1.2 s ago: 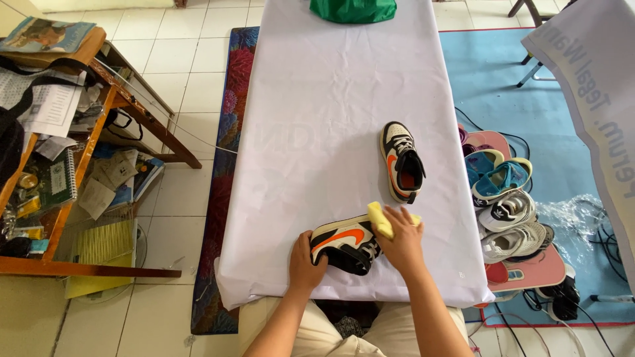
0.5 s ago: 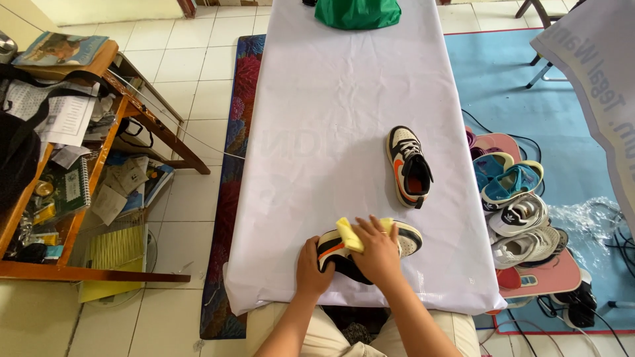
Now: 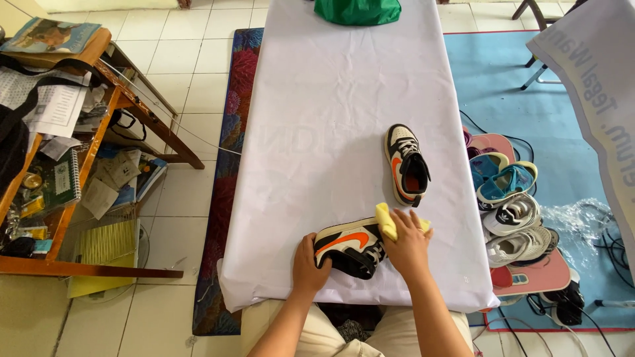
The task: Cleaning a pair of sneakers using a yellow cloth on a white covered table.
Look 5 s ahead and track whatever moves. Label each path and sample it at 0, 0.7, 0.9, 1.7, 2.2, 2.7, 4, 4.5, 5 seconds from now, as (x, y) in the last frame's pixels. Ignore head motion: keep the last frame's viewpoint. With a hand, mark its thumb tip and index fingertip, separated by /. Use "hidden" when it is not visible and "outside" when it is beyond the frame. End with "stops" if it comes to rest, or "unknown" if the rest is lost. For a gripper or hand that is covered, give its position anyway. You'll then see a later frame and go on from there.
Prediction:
yellow cloth: (393, 222) (374, 222) (397, 218) (350, 228) (392, 220) (326, 243) (360, 230) (404, 224) (330, 243)
black and white sneaker with orange swoosh: (358, 246) (358, 248) (359, 246) (365, 247) (359, 246) (372, 243) (360, 250) (361, 247) (372, 245)
right hand: (384, 232)/(388, 211) (368, 240)/(371, 213) (392, 222)/(392, 215) (342, 244)/(342, 223) (380, 227)/(388, 213) (327, 260)/(312, 243) (353, 247)/(354, 222) (396, 228)/(399, 220) (328, 261)/(318, 243)

